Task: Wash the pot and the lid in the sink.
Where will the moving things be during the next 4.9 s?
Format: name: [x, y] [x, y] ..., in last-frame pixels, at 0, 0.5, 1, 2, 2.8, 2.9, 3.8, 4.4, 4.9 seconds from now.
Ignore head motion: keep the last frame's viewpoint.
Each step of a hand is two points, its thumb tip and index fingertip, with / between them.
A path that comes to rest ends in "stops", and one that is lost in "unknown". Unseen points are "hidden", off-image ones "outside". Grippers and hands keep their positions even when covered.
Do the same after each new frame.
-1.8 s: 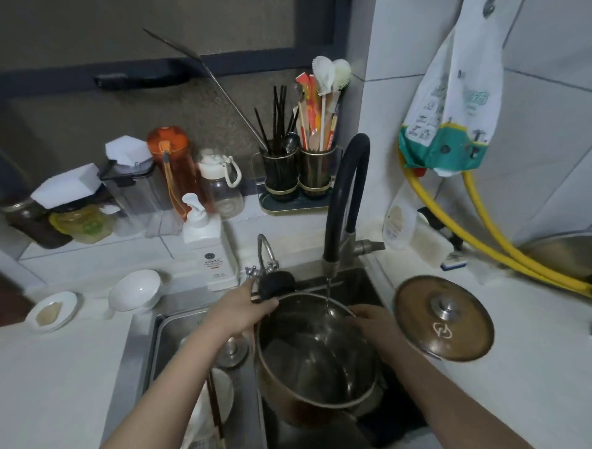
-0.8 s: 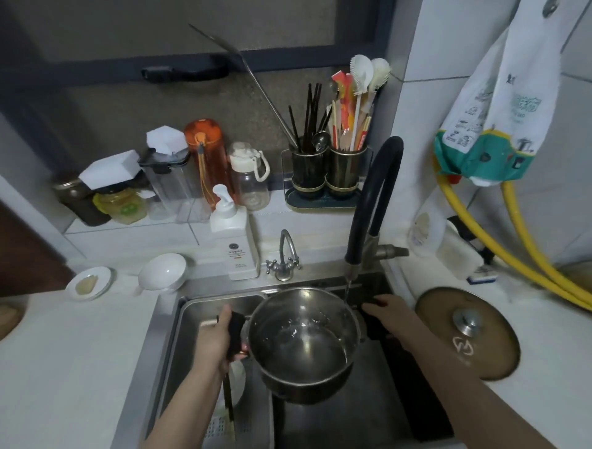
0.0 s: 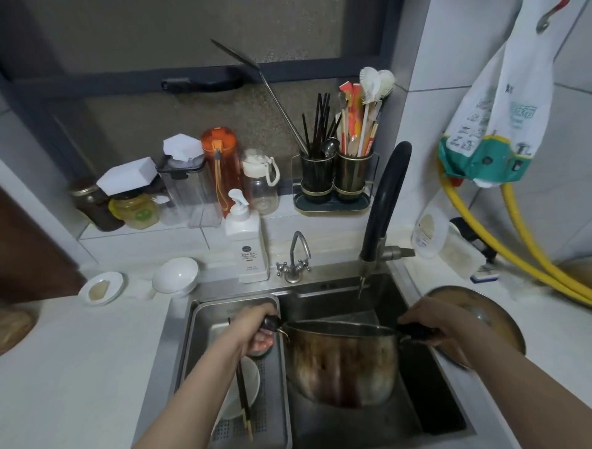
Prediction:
steel pot with black handles: [340, 361] [335, 351] [338, 351] [335, 336] [345, 336] [347, 331] [340, 348] [358, 336] [360, 360]
left hand: [276, 313]/[274, 321] [270, 308]/[267, 318] [284, 332]/[278, 307] [276, 294]/[269, 324] [282, 317]/[282, 318] [289, 328]/[288, 326] [342, 304]/[338, 287] [366, 304]/[358, 292] [363, 295]/[356, 304]
right hand: [398, 322]/[404, 328] [390, 325]/[391, 305] [390, 325]/[394, 305] [379, 288]/[395, 315] [404, 309]/[414, 290] [404, 301]/[414, 278] [384, 320]/[377, 316] [359, 306]/[352, 291] [353, 315]/[353, 307]

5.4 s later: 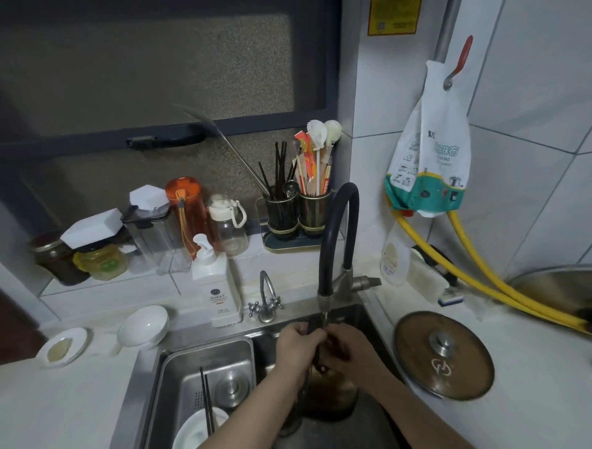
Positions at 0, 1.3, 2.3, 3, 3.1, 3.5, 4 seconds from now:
steel pot with black handles: [327, 384] [306, 375] [312, 357] [306, 357] [303, 358] [305, 362] [296, 362]
left hand: [326, 334]/[323, 335] [285, 332]/[285, 311] [312, 319]/[304, 331] [274, 323]/[284, 332] [270, 325]/[281, 333] [266, 332]/[279, 344] [298, 316]/[289, 317]
right hand: [318, 356]/[315, 337] [292, 341]/[306, 354] [304, 317]/[308, 325] [307, 323]/[308, 309] [315, 319]/[310, 316] [323, 304]/[315, 307] [301, 322]/[299, 318]

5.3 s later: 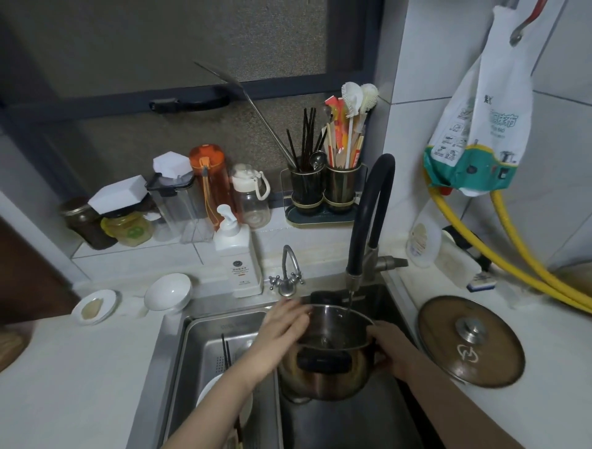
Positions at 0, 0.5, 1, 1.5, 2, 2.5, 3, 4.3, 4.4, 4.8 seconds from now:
steel pot with black handles: [327, 352] [330, 352] [346, 335] [350, 327] [352, 320] [344, 347] [315, 387] [323, 388] [322, 388] [311, 389]
left hand: [311, 319]/[315, 301] [286, 342]/[287, 324] [297, 332]/[298, 314] [298, 327]/[299, 312] [301, 324]/[302, 311] [297, 329]/[300, 328] [314, 321]/[313, 312] [344, 339]/[345, 313] [331, 329]/[332, 309] [305, 337]/[301, 338]
right hand: [366, 342]/[361, 335] [370, 342]/[360, 317] [387, 290]/[379, 280] [391, 276]/[391, 261] [382, 269]/[389, 257] [324, 372]/[323, 361] [332, 374]/[323, 373] [352, 356]/[346, 338] [340, 358]/[328, 343] [322, 381]/[310, 364]

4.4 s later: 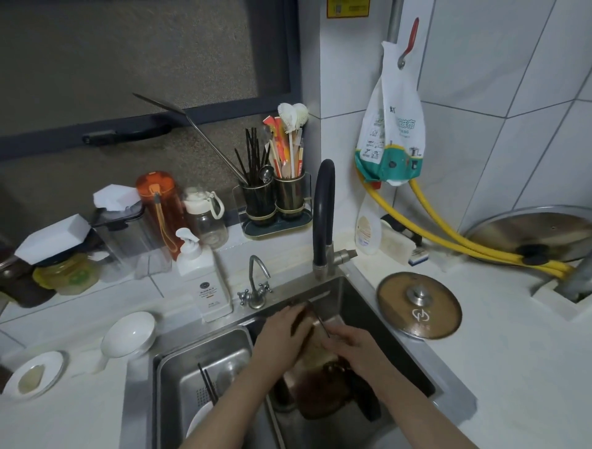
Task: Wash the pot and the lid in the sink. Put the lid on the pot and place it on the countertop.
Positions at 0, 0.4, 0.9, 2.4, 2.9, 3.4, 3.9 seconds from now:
steel pot with black handles: [316, 366] [309, 369] [319, 356] [560, 370] [549, 362] [542, 350] [542, 350]
left hand: [310, 318]/[307, 302] [289, 333]/[284, 337] [278, 350]/[285, 346] [489, 329]/[489, 335] [482, 324]/[485, 329] [467, 312]/[459, 299] [389, 308]/[379, 299]
right hand: [324, 340]/[312, 329] [313, 364]/[299, 353] [350, 358]/[350, 329] outside outside [555, 339]/[555, 321] [425, 295]/[423, 279]

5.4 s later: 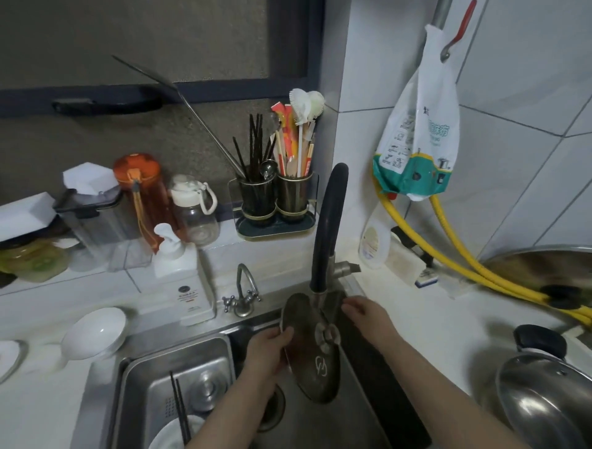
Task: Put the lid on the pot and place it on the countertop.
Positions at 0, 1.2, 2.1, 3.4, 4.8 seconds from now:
brown glass lid with steel knob: [311, 347] [328, 348] [302, 355] [312, 349] [299, 354]
left hand: [293, 333]/[300, 332] [314, 316]/[320, 319] [306, 362]/[296, 353] [265, 365]/[261, 339] [282, 332]/[290, 341]
right hand: [343, 307]/[340, 304] [361, 269]/[355, 273] [316, 339]/[309, 340] [353, 370]/[349, 343] [301, 351]/[301, 324]

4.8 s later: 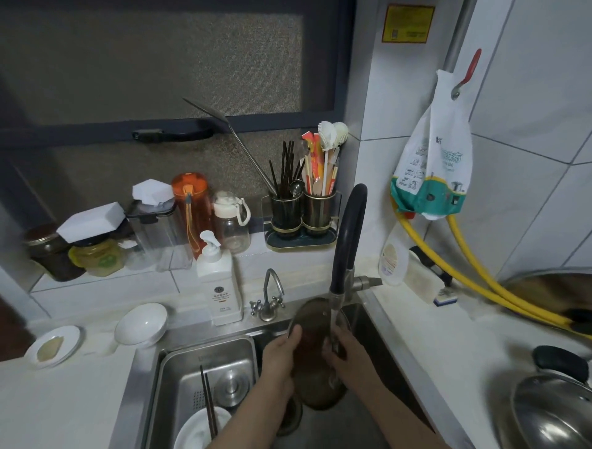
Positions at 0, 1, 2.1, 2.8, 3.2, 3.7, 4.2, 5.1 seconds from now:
brown glass lid with steel knob: [318, 354] [343, 360] [344, 350] [337, 349] [327, 353] [333, 352] [334, 373] [325, 398]
left hand: [303, 331]/[311, 339] [341, 326]/[339, 324] [294, 324]/[313, 346] [289, 323]/[307, 344] [296, 312]/[303, 333] [340, 337]/[325, 347] [343, 415]/[327, 417] [312, 414]/[317, 362]
right hand: [320, 349]/[320, 326] [353, 337]/[353, 341] [355, 306]/[361, 286] [351, 293]/[357, 282] [335, 338]/[333, 337] [334, 370]/[331, 376] [344, 392]/[331, 385] [323, 389]/[320, 373]

